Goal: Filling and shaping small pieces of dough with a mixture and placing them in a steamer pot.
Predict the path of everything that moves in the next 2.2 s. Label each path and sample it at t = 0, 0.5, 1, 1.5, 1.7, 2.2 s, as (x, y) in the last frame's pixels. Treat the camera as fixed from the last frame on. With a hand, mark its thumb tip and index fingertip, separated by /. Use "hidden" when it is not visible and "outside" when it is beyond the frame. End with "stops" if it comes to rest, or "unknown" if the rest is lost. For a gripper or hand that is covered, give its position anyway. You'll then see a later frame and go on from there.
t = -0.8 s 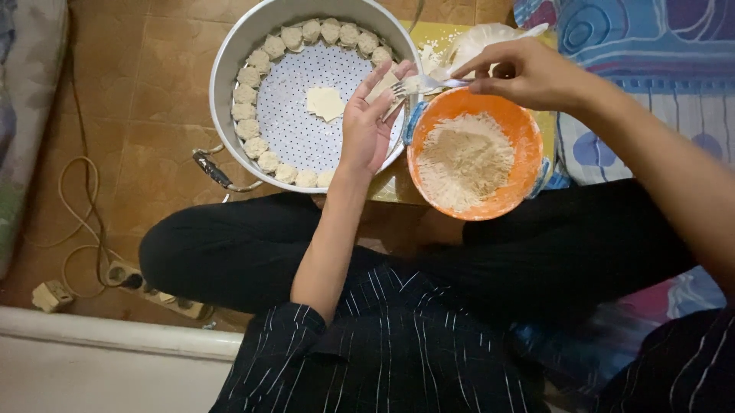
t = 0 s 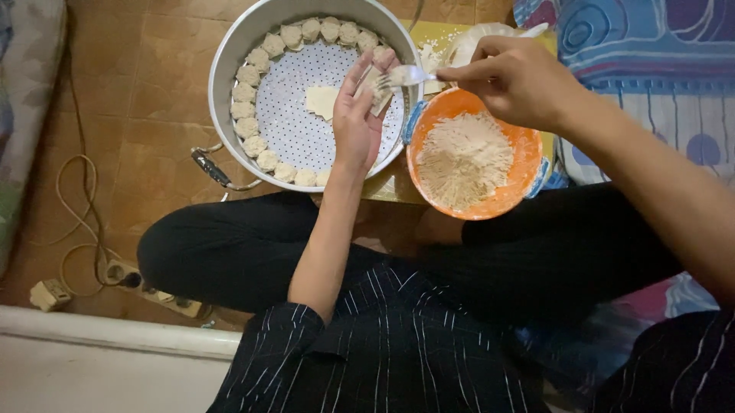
metal fork: (423, 76) (419, 86) (430, 82) (421, 84) (418, 91) (417, 96)
left hand: (373, 89)/(369, 52) (370, 94)/(360, 55) (383, 91)/(378, 73) (371, 90)/(365, 59) (371, 94)/(363, 65) (359, 95)/(369, 69)
right hand: (467, 83)/(443, 77) (466, 95)/(436, 86) (481, 78)/(451, 73) (462, 89)/(439, 80) (470, 102)/(441, 91) (462, 102)/(432, 91)

